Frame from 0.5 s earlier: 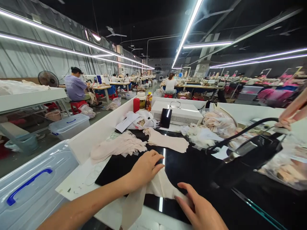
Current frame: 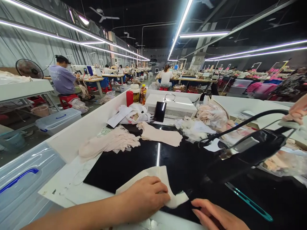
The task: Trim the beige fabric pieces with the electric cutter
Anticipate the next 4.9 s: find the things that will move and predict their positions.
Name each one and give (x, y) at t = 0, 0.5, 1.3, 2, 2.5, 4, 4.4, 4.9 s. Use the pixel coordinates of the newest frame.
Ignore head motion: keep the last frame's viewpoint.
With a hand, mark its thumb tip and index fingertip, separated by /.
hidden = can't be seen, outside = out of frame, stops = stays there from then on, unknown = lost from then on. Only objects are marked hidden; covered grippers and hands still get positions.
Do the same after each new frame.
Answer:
black electric cutter: (245, 157) (222, 148) (187, 135) (185, 135) (184, 135) (180, 133) (191, 133) (215, 150)
pale beige fabric piece: (151, 180) (159, 192) (154, 199) (153, 199) (152, 199) (151, 198) (158, 195) (140, 173)
left hand: (165, 202)/(168, 201) (171, 188)/(171, 182) (178, 195)/(174, 185) (176, 194)/(175, 184) (174, 193)/(173, 185) (174, 190)/(173, 184) (165, 181)/(167, 178) (170, 189)/(174, 191)

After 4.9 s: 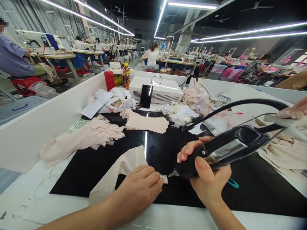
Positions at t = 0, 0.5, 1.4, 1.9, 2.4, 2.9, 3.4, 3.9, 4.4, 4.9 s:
black electric cutter: (222, 152) (230, 162) (229, 162) (225, 156) (230, 163) (231, 163) (233, 165) (231, 168) (228, 166) (228, 161)
left hand: (157, 179)/(160, 179) (160, 178)/(160, 185) (164, 179)/(161, 184) (164, 179)/(161, 184) (164, 179)/(163, 183) (164, 179)/(163, 184) (158, 179)/(157, 181) (156, 177)/(154, 180) stops
right hand: (196, 154)/(202, 141) (197, 165)/(203, 151) (197, 166)/(203, 151) (195, 160)/(202, 147) (199, 167)/(205, 154) (200, 166)/(206, 152) (199, 166)/(206, 152) (202, 167)/(209, 152) (202, 166)/(209, 151) (200, 160)/(208, 147)

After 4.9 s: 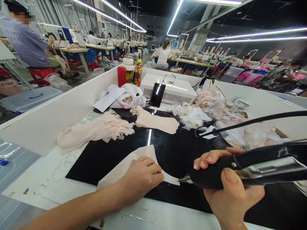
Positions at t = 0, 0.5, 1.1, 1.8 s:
black electric cutter: (252, 167) (240, 160) (245, 164) (236, 163)
right hand: (219, 163)/(226, 151) (204, 157)/(213, 148) (211, 160)/(219, 151) (202, 161)/(210, 151)

